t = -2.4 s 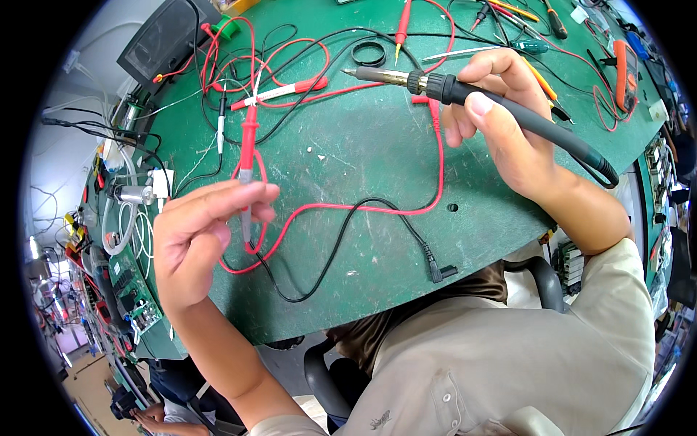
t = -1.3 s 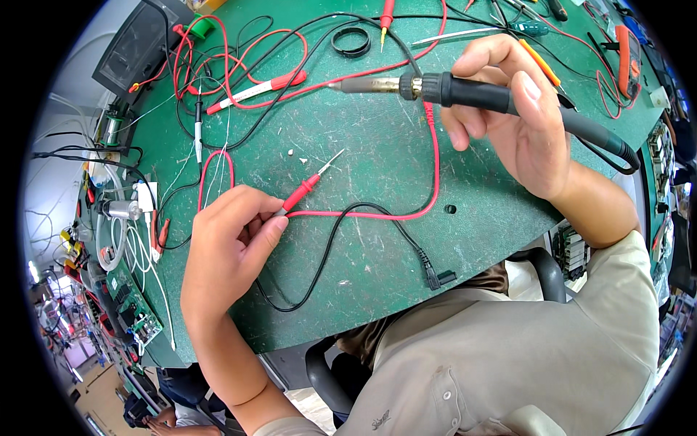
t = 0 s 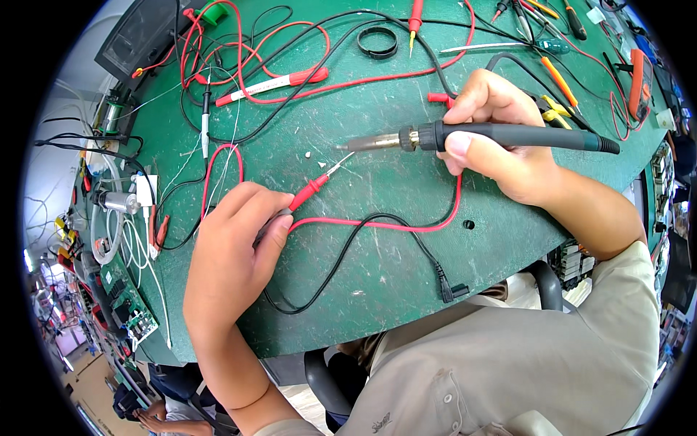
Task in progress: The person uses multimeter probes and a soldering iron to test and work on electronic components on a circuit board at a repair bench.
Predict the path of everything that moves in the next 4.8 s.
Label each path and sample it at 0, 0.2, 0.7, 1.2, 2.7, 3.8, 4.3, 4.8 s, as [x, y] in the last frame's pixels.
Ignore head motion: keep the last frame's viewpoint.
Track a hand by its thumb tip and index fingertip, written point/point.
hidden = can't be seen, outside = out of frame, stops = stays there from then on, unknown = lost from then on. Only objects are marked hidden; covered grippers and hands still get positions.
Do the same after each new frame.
black soldering iron: [470, 135] [472, 123] [479, 114] [479, 125] [474, 130] [490, 107] [493, 107] [500, 105]
red and grey multimeter probe: [294, 204] [297, 203] [294, 208] [294, 205] [283, 196] [221, 163] [207, 166] [266, 167]
left hand: [284, 222]/[284, 203] [286, 225]/[283, 207] [283, 225]/[284, 204] [281, 222]/[284, 201] [272, 208]/[275, 189] [230, 185]/[238, 157] [215, 187]/[226, 159] [263, 190]/[260, 171]
right hand: [447, 145]/[455, 126] [457, 130]/[463, 113] [460, 120]/[463, 103] [460, 133]/[462, 113] [456, 136]/[457, 117] [479, 108]/[483, 96] [481, 109]/[484, 97] [491, 107]/[493, 95]

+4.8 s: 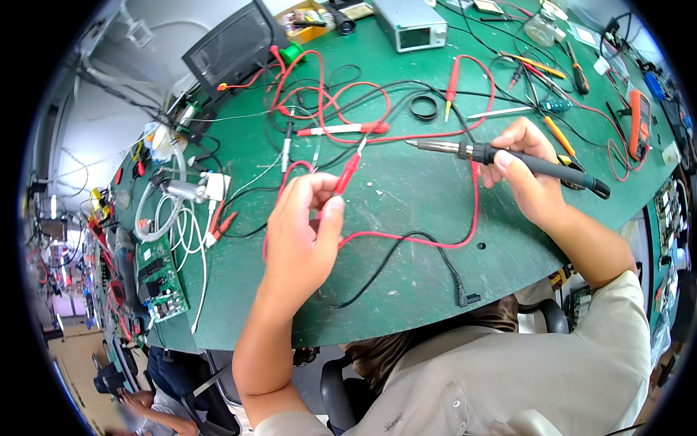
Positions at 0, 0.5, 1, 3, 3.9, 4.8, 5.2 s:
black soldering iron: [503, 157] [486, 191] [482, 190] [478, 189] [479, 188] [478, 201] [478, 202]
red and grey multimeter probe: [341, 186] [356, 217] [363, 222] hidden [366, 222] stops
left hand: [337, 201]/[335, 189] [345, 226]/[348, 215] [351, 236]/[355, 220] unknown
right hand: [497, 158]/[499, 150] [468, 197]/[470, 182] [464, 195]/[470, 185] [463, 191]/[471, 185] [465, 190]/[471, 185] [461, 211]/[466, 195] [461, 212]/[465, 197]

